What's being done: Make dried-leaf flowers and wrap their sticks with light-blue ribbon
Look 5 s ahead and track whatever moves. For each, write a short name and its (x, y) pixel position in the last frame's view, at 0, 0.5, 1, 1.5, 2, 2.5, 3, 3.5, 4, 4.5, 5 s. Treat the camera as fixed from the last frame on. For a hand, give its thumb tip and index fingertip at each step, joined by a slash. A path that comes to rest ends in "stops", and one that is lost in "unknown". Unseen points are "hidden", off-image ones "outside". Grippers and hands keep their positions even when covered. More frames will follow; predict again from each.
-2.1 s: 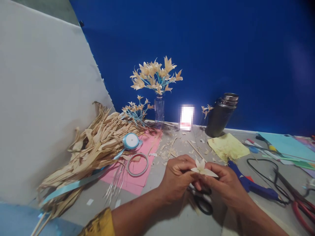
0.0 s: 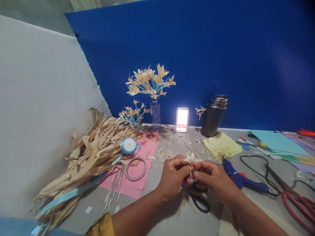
dried-leaf flower on a thin stem: (191, 163) (193, 160) (193, 166) (198, 169) (194, 160) (188, 154) (193, 163) (193, 161) (185, 153) (179, 149) (181, 148)
left hand: (197, 165)/(193, 173) (192, 164)/(191, 170) (189, 168)/(193, 173) (193, 171)/(198, 175) (189, 164)/(190, 173) (188, 158)/(187, 167) (189, 166)/(194, 170) (189, 163)/(192, 171) (190, 159)/(182, 170) (186, 154)/(180, 167) (190, 159)/(185, 160)
right hand: (191, 173)/(192, 176) (207, 163)/(204, 163) (203, 164)/(197, 167) (205, 165)/(206, 176) (205, 154)/(202, 157) (201, 158)/(196, 157) (201, 160)/(198, 166) (206, 157)/(203, 164) (189, 170)/(187, 176) stops

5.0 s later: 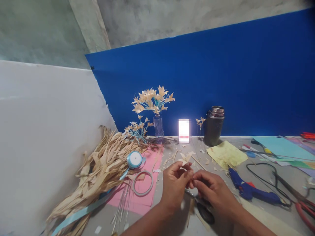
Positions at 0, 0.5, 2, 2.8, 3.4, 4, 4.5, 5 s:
dried-leaf flower on a thin stem: (186, 159) (185, 162) (179, 154) (184, 151) (190, 151) (189, 151) (157, 140) (201, 152)
left hand: (195, 169)/(191, 171) (194, 169)/(191, 178) (189, 171)/(193, 176) (191, 173)/(197, 180) (192, 174)/(197, 181) (192, 174)/(197, 179) (181, 163)/(185, 165) (199, 181)/(203, 188)
right hand: (194, 180)/(193, 189) (194, 179)/(194, 188) (192, 179)/(190, 184) (196, 178)/(193, 183) (198, 174)/(194, 180) (205, 164)/(197, 162) (213, 154)/(211, 159) (198, 175)/(197, 179)

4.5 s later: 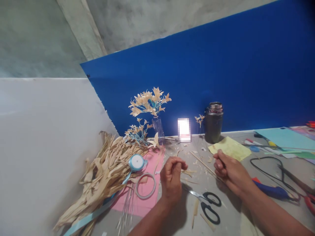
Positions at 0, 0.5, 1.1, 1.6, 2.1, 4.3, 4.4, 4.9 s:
dried-leaf flower on a thin stem: (155, 142) (201, 150) (219, 142) (207, 143) (206, 143) (201, 139) (202, 140) (201, 148)
left hand: (180, 163)/(185, 165) (201, 180)/(205, 187) (199, 182)/(204, 185) (200, 182)/(202, 184) (198, 179)/(199, 182) (155, 170)/(159, 164) (141, 171)/(142, 157) (140, 171)/(147, 155)
right hand: (214, 151)/(212, 156) (199, 174)/(198, 179) (208, 163)/(206, 166) (202, 168)/(199, 172) (202, 165)/(199, 165) (206, 163)/(207, 161) stops

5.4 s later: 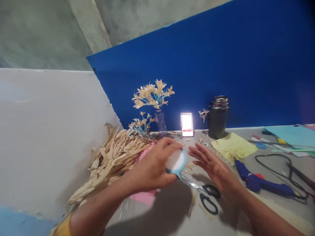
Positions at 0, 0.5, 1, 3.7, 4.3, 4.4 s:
light-blue ribbon roll: (176, 161) (155, 151) hidden hidden (142, 155) (142, 155)
black-handled scissors: (204, 193) (204, 193) (204, 193) (213, 169) (211, 152) (214, 149)
left hand: (174, 172)/(185, 148) (157, 159)/(161, 142) unknown
right hand: (212, 164)/(195, 146) (233, 191)/(215, 197) (241, 166)/(237, 171) (210, 181)/(212, 177) (199, 156)/(205, 153) (202, 153)/(208, 151)

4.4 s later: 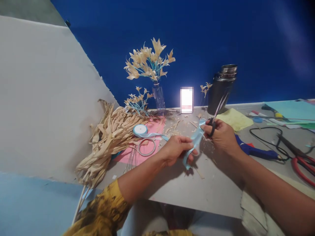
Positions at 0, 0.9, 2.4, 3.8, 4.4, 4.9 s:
black-handled scissors: (214, 120) (209, 125) (192, 144) (187, 144) stops
left hand: (200, 143)/(197, 146) (167, 162)/(162, 166) (176, 128)/(172, 124) (183, 139)/(176, 140) (180, 138)/(174, 139) (183, 143)/(178, 143)
right hand: (200, 125)/(205, 124) (199, 133)/(202, 130) (188, 150)/(198, 158) (190, 141)/(190, 156) (195, 143)/(188, 159) (192, 146)/(191, 161)

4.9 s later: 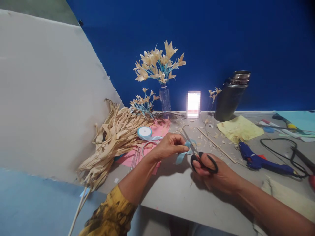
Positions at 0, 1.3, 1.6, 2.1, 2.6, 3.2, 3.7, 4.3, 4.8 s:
black-handled scissors: (196, 154) (223, 134) (211, 140) (212, 141) (219, 136) (224, 134) (229, 133) (234, 128) (202, 154)
short light-blue ribbon strip: hidden (193, 161) (194, 162) (189, 160) (181, 173) stops
left hand: (192, 151)/(185, 150) (195, 149)/(191, 148) (199, 151)/(195, 153) (193, 145)/(196, 137) (191, 149)/(192, 141) (199, 148)/(195, 150) (199, 152)/(194, 153) (195, 146)/(190, 147) (185, 135)/(181, 138)
right hand: (203, 155)/(200, 171) (215, 141)/(210, 141) (199, 153)/(200, 145) (201, 148)/(205, 146) (207, 142)/(209, 144) (209, 138)/(214, 141) (215, 135)/(220, 134) (221, 129)/(224, 130) (199, 160)/(204, 172)

